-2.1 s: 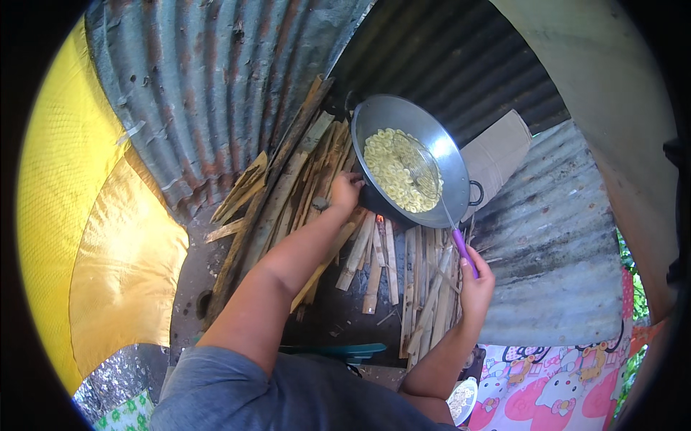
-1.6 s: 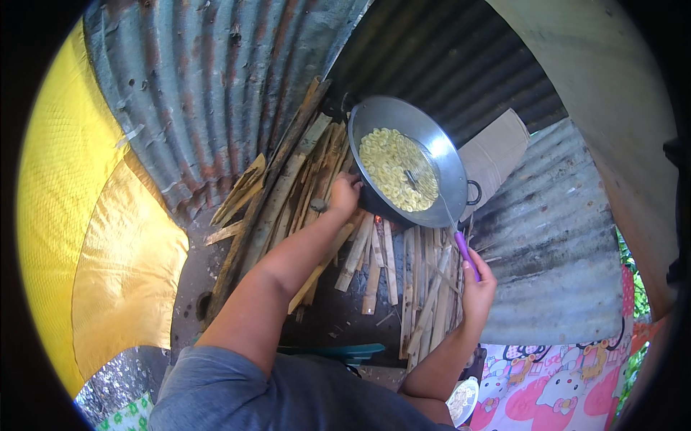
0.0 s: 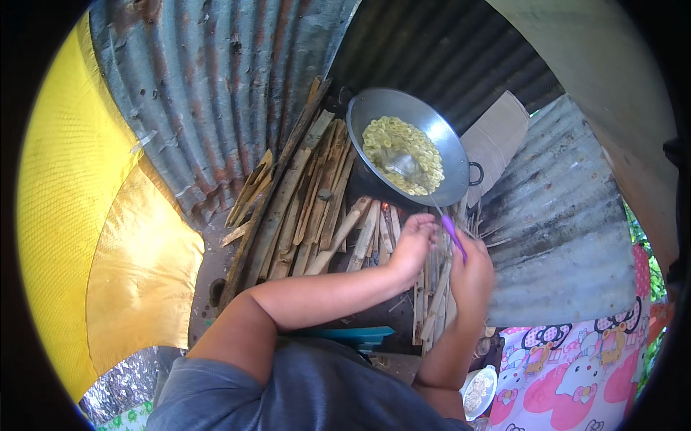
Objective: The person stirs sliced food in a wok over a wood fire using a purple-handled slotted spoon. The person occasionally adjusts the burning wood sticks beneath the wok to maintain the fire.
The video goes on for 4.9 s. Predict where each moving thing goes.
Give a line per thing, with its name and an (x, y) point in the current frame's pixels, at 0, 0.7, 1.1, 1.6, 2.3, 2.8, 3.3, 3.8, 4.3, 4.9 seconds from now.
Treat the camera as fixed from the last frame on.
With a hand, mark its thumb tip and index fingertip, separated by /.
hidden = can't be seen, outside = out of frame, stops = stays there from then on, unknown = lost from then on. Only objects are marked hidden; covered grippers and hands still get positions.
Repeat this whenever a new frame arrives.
purple-handled slotted spoon: (433, 200) (469, 181) (467, 159) (446, 202) (449, 209) (461, 182) (444, 166) (437, 187) (450, 212) (451, 180)
left hand: (430, 222)/(433, 216) (448, 225)/(451, 220) (445, 216)/(446, 212) (447, 226)/(447, 219) (445, 230)/(447, 228) (446, 223)/(447, 218) (440, 214)/(439, 209) (444, 227)/(456, 228) (445, 239)/(456, 242) (446, 231)/(446, 225)
right hand: (461, 253)/(462, 234) (471, 217)/(476, 207) (476, 196)/(480, 187) (464, 241)/(466, 223) (464, 253)/(466, 236) (462, 217)/(466, 208) (448, 197)/(451, 185) (452, 232)/(452, 211) (465, 257)/(466, 236) (455, 216)/(458, 205)

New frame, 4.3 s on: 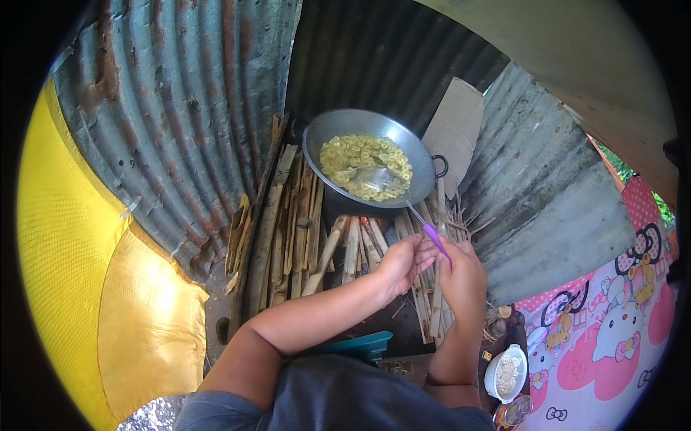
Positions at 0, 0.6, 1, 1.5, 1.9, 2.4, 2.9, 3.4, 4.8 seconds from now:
purple-handled slotted spoon: (411, 208) (413, 178) (405, 165) (391, 189) (405, 195) (432, 179) (421, 161) (405, 206) (416, 166)
left hand: (418, 234)/(430, 235) (415, 227)/(417, 221) (410, 219)/(413, 214) (413, 227)/(422, 225) (418, 233)/(426, 232) (413, 232)/(420, 231) (418, 223)/(414, 214) (411, 230)/(414, 225) (389, 220)/(401, 221)
right hand: (437, 246)/(433, 226) (425, 210)/(427, 200) (415, 192)/(418, 181) (419, 228)/(416, 208) (433, 237)/(432, 217) (448, 213)/(450, 201) (435, 194)/(438, 186) (434, 238)/(431, 220) (434, 198)/(436, 192)

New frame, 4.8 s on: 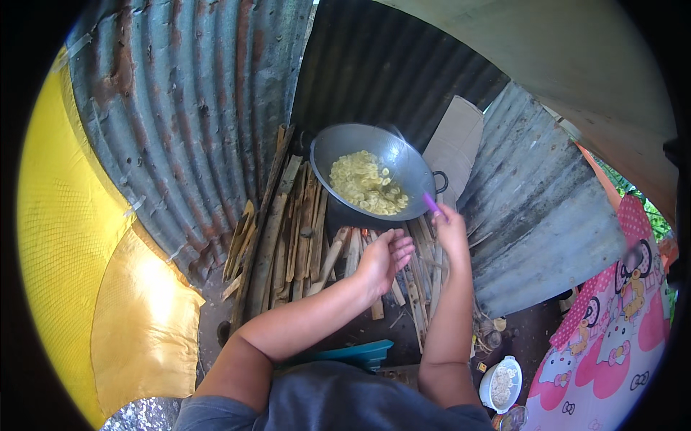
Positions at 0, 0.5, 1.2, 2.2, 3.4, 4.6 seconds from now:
purple-handled slotted spoon: (418, 181) (404, 198) (407, 206) (423, 174) (410, 207) (406, 180)
left hand: (392, 232)/(404, 233) (384, 226)/(392, 225) (413, 242)/(417, 239) (406, 234)/(404, 228) (414, 241)/(419, 237) (418, 232)/(414, 226)
right hand: (435, 212)/(436, 207) (432, 236)/(431, 219) (430, 246)/(429, 229) (435, 200)/(436, 191) (434, 247)/(433, 229) (420, 204)/(421, 196)

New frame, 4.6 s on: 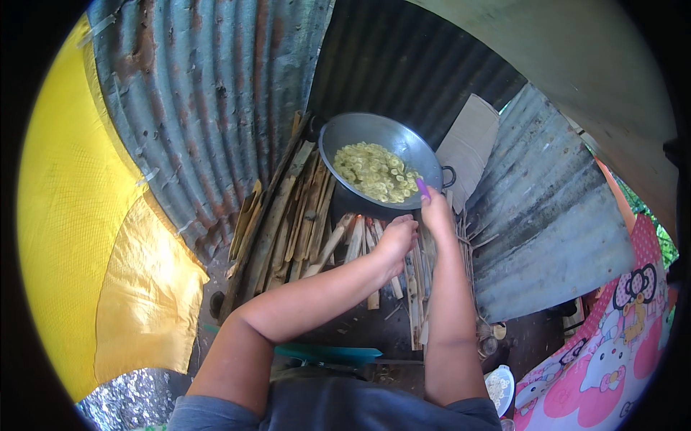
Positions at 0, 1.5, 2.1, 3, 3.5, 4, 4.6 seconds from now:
purple-handled slotted spoon: (412, 170) (402, 198) (419, 175) (416, 200) (426, 209) (420, 199) (429, 170)
left hand: (417, 221)/(415, 215) (418, 218)/(424, 218) (421, 233)/(418, 228) (419, 229)/(425, 228) (420, 228)/(422, 228) (421, 225)/(423, 224) (405, 216)/(406, 215)
right hand: (424, 195)/(427, 188) (428, 228)/(427, 218) (437, 198)/(437, 193) (440, 233)/(439, 220) (448, 240)/(448, 229) (450, 234)/(450, 223) (448, 200)/(446, 198)

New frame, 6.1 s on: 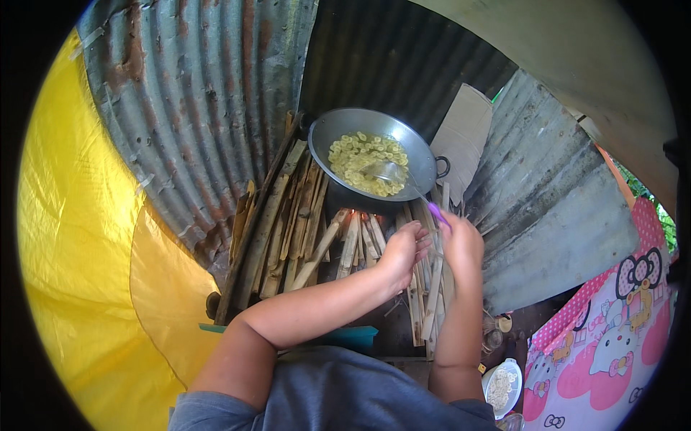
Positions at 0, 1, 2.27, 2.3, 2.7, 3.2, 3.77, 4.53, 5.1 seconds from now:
purple-handled slotted spoon: (418, 193) (402, 159) (409, 190) (411, 184) (414, 175) (400, 168) (408, 189) (413, 198) (431, 170)
left hand: (418, 224)/(420, 223) (410, 215)/(408, 208) (420, 227)/(424, 223) (421, 226)/(425, 223) (417, 221)/(419, 218) (408, 214)/(410, 211) (420, 229)/(424, 228) (426, 232)/(426, 226) (421, 226)/(416, 220)
right hand: (447, 225)/(446, 213) (416, 181)/(419, 175) (441, 220)/(441, 209) (441, 215)/(442, 205) (433, 200)/(434, 195) (419, 191)/(421, 185) (437, 226)/(437, 214) (438, 231)/(437, 218) (444, 199)/(445, 191)

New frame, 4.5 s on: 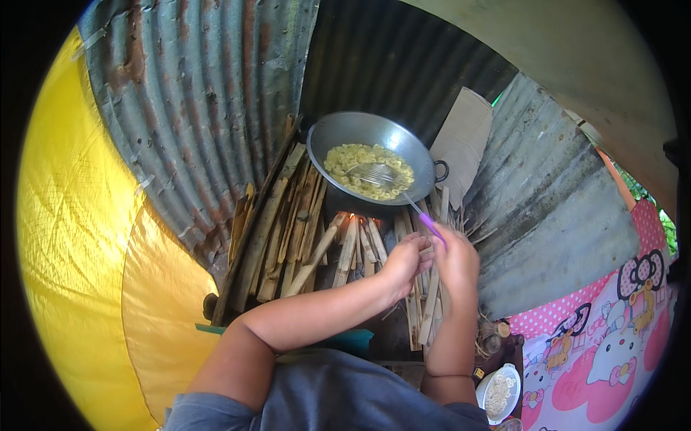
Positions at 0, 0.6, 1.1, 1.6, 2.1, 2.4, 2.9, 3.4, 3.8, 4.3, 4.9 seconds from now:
purple-handled slotted spoon: (410, 201) (429, 174) (412, 166) (399, 195) (406, 188) (411, 192) (411, 174) (391, 171) (395, 194) (409, 197) (382, 177)
left hand: (423, 236)/(424, 231) (417, 230)/(413, 224) (407, 223)/(405, 218) (420, 232)/(429, 229) (416, 232)/(421, 232) (418, 231)/(420, 230) (405, 224)/(409, 220) (404, 219)/(407, 218) (418, 231)/(426, 230) (425, 247)/(429, 242) (407, 203)/(416, 212)
right hand: (435, 236)/(434, 222) (442, 203)/(443, 195) (423, 187)/(424, 180) (429, 228)/(430, 218) (429, 227)/(431, 214) (441, 228)/(442, 217) (430, 199)/(431, 193) (413, 196)/(413, 187) (421, 228)/(420, 215) (436, 230)/(435, 217) (418, 224)/(422, 206)

